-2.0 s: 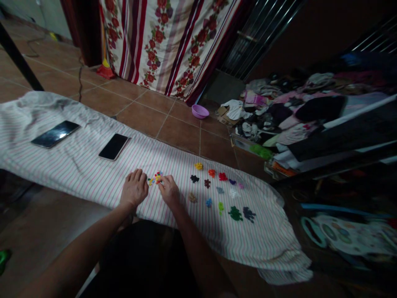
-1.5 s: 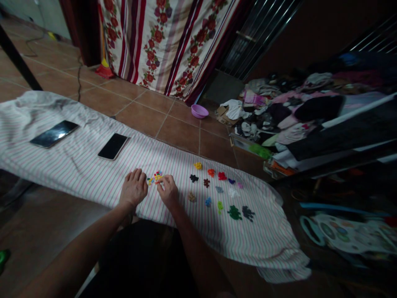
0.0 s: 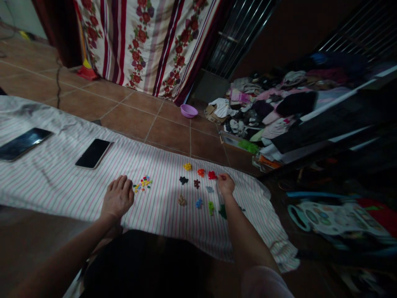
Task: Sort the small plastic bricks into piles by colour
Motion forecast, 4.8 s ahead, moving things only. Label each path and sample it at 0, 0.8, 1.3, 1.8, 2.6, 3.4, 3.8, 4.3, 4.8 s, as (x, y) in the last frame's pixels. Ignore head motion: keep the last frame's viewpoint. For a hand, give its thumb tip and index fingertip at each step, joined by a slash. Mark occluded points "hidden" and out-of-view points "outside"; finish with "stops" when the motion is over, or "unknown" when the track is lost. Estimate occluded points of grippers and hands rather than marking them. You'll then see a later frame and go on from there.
small blue brick: hidden hidden hidden hidden hidden hidden (144, 189) (157, 194) (190, 202)
right hand: (219, 176)/(218, 176) (216, 175)/(212, 174) (211, 171)/(208, 169) (166, 180)/(161, 178) (143, 191)/(140, 186) (139, 191)/(139, 186) (143, 191)/(141, 189) (157, 197)/(155, 193) (190, 204)/(189, 201)

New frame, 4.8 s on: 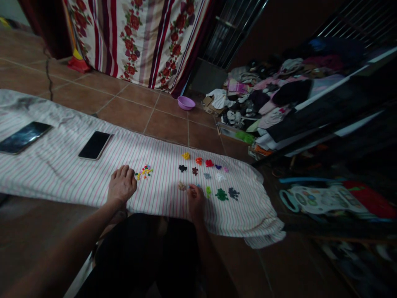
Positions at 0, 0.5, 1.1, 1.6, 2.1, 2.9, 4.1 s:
small blue brick: (190, 187) (199, 191) (199, 191) hidden hidden hidden hidden
right hand: (190, 189)/(188, 186) (200, 192)/(199, 192) (202, 194)/(200, 190) (196, 189)/(195, 186) (159, 177)/(153, 174) (150, 167)/(148, 168) (155, 169)/(154, 167)

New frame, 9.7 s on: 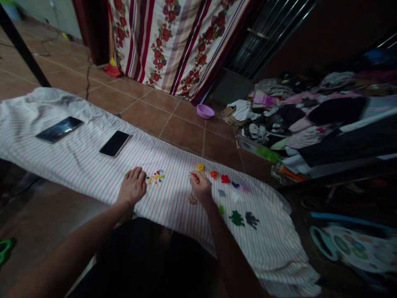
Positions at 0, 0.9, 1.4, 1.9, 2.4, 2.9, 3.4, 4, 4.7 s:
small yellow brick: hidden hidden (158, 178) (161, 176) (174, 172) (195, 167) (204, 167) (203, 166) hidden
right hand: (192, 176)/(189, 174) (162, 182)/(159, 179) (159, 179)/(159, 178) (161, 178)/(161, 177) (174, 174)/(173, 173) (195, 170)/(193, 168) (206, 167)/(205, 166) (205, 167)/(202, 165) (202, 166)/(197, 164)

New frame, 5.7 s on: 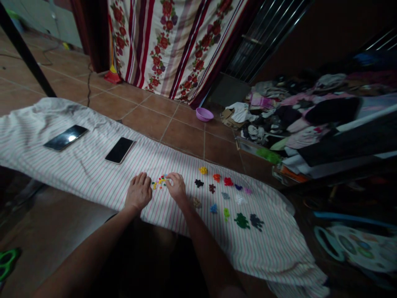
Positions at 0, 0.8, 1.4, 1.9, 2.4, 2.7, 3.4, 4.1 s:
small yellow brick: (166, 180) (168, 179) (188, 170) (203, 169) (201, 169) hidden hidden hidden
right hand: (167, 180)/(165, 179) (169, 180)/(167, 179) (189, 172)/(187, 170) (204, 169)/(202, 168) (203, 169)/(200, 168) (203, 168)/(199, 167) (179, 174)/(175, 172) (164, 181)/(160, 178)

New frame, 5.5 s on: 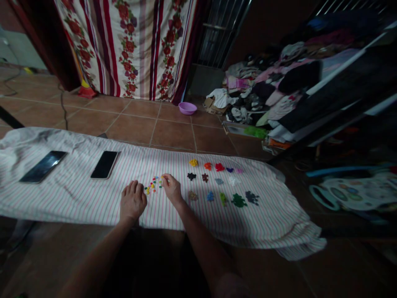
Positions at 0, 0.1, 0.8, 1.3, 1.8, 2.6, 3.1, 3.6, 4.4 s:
small yellow brick: (161, 177) (162, 177) (176, 166) (196, 160) (194, 160) hidden hidden hidden hidden
right hand: (164, 179)/(161, 177) (164, 179)/(161, 177) (178, 169)/(173, 166) (198, 161)/(193, 160) (197, 164)/(191, 160) (195, 163)/(188, 158) (185, 161)/(179, 158) (152, 190)/(149, 187) (153, 187)/(150, 185)

